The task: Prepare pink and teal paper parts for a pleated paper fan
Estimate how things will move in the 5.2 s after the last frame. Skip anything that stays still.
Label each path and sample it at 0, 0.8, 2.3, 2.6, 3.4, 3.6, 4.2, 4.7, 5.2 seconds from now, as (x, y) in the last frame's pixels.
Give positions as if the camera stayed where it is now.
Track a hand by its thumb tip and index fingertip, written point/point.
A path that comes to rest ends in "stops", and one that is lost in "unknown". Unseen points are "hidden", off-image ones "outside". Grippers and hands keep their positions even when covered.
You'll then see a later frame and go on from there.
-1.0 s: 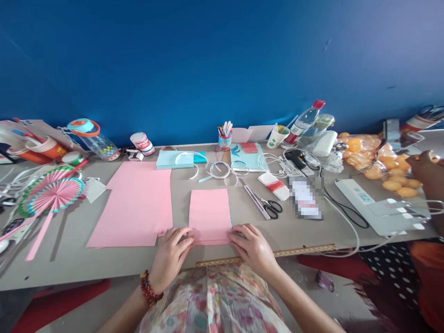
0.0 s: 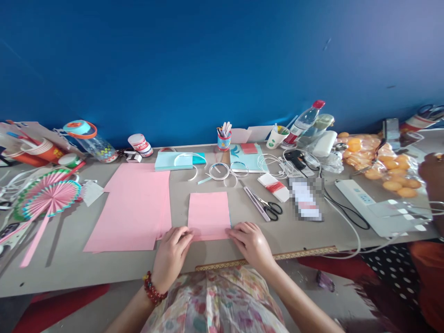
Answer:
left hand: (190, 239)/(195, 235) (188, 242)/(193, 243) (189, 232)/(194, 231) (188, 232)/(196, 228) (188, 237)/(194, 237) (190, 235)/(194, 233) (189, 228)/(193, 226) (188, 231)/(194, 227) (186, 231)/(196, 224)

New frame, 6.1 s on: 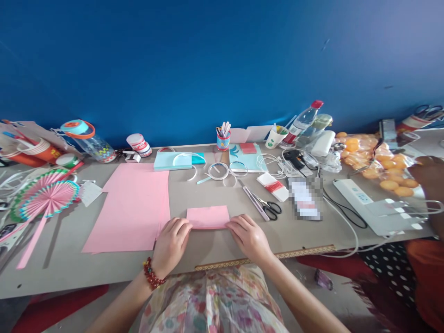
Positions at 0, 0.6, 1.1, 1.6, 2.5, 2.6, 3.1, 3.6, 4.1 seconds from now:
pink paper with teal edges: (208, 218) (213, 231) (212, 228) (208, 210) (208, 218) stops
left hand: (189, 229)/(193, 228) (202, 215)/(203, 218) (203, 215)/(201, 217) (191, 220)/(194, 220) (191, 226)/(196, 226) (192, 224)/(195, 225) (189, 221)/(196, 220) (189, 220)/(196, 218) (189, 225)/(196, 221)
right hand: (233, 228)/(224, 226) (232, 209)/(228, 207) (234, 212)/(229, 207) (233, 219)/(227, 219) (229, 226)/(223, 226) (228, 224)/(224, 226) (229, 224)/(224, 222) (228, 224)/(224, 221) (228, 225)/(223, 225)

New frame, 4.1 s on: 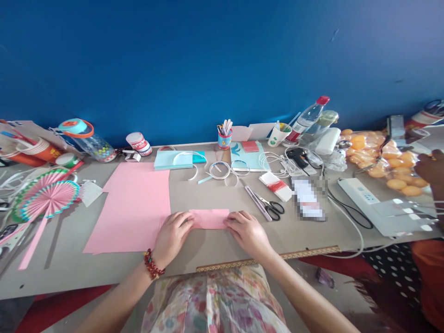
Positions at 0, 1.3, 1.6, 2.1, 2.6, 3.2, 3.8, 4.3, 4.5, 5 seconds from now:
pink paper with teal edges: (209, 219) (209, 222) (209, 224) (210, 227) (214, 230) (218, 233) (221, 225) (223, 225) (226, 221) (228, 220)
left hand: (190, 226)/(197, 222) (190, 223)/(196, 221) (190, 225)/(196, 222) (193, 227)/(196, 229) (206, 234)/(211, 229) (214, 234)/(214, 247) (222, 228)/(224, 236) (223, 231)/(225, 238) (223, 233)/(224, 240) (222, 234)/(224, 242)
right hand: (230, 225)/(225, 225) (230, 224)/(225, 222) (230, 225)/(225, 224) (230, 226)/(226, 227) (228, 230)/(221, 232) (226, 230)/(222, 234) (221, 221)/(222, 223) (230, 203)/(235, 212) (233, 200)/(238, 208) (234, 199)/(239, 206)

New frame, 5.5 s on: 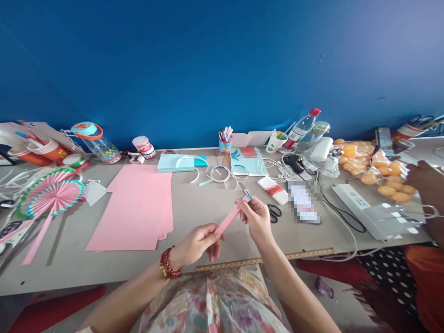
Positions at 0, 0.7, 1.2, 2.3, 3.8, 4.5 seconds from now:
pink paper with teal edges: (228, 220) (225, 219) (223, 218) (214, 212) (218, 207) (215, 201)
left hand: (223, 231)/(223, 241) (214, 228)/(212, 243) (209, 230)/(211, 241) (213, 210)/(213, 217) (210, 213)/(210, 214) (201, 209)/(203, 212)
right hand: (238, 199)/(238, 205) (243, 198)/(238, 206) (241, 199)/(239, 208) (215, 211)/(215, 213) (217, 205)/(218, 206) (220, 198)/(222, 199)

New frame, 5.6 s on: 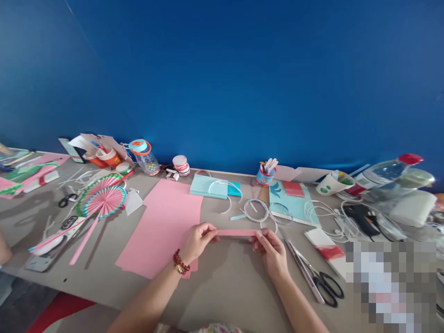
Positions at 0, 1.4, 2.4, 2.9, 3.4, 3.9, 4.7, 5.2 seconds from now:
pink paper with teal edges: (236, 233) (218, 211) (223, 214) (223, 214) (223, 214) (229, 214) (250, 246) (264, 274)
small plain pink sheet: hidden (173, 201) (175, 203) (142, 193) (240, 281) (251, 291) stops
left hand: (218, 229)/(217, 237) (197, 210)/(201, 203) (181, 211)/(185, 205) (132, 205)/(134, 199) (241, 327)/(251, 312) (226, 221)/(231, 199) (235, 246)/(248, 244) (249, 282)/(266, 277)
right hand: (258, 234)/(257, 238) (251, 235)/(247, 228) (249, 236)/(245, 231) (253, 235)/(248, 227) (279, 302)/(258, 290) (295, 298)/(269, 265) (259, 278)/(249, 261) (267, 271)/(262, 277)

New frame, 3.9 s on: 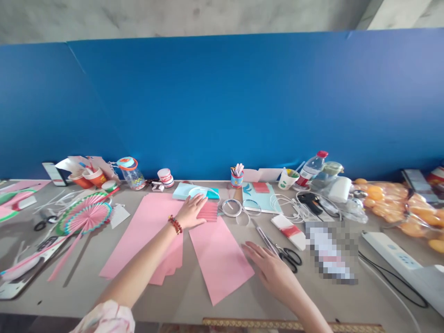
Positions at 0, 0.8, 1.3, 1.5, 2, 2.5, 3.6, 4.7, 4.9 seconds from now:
pink paper with teal edges: (207, 211) (217, 220) (226, 236) (221, 241) (220, 246) (223, 247) (217, 249) (224, 244) (224, 246)
black-handled scissors: (282, 253) (282, 253) (282, 253) (282, 253) (282, 253) (282, 253) (286, 256) (262, 278) (254, 272)
left hand: (206, 218)/(209, 198) (207, 225)/(216, 220) (218, 249)/(228, 239) (216, 247)/(221, 235) (215, 252)/(216, 254) (214, 262)/(222, 252) (230, 241)/(229, 249) (235, 241)/(236, 244) (233, 244)/(236, 247)
right hand: (262, 267)/(241, 246) (224, 241)/(219, 236) (229, 235)/(228, 244) (233, 234)/(231, 245) (237, 231)/(236, 239) (238, 231)/(237, 235) (286, 248)/(284, 249) (254, 284)/(266, 283) (252, 284)/(266, 281)

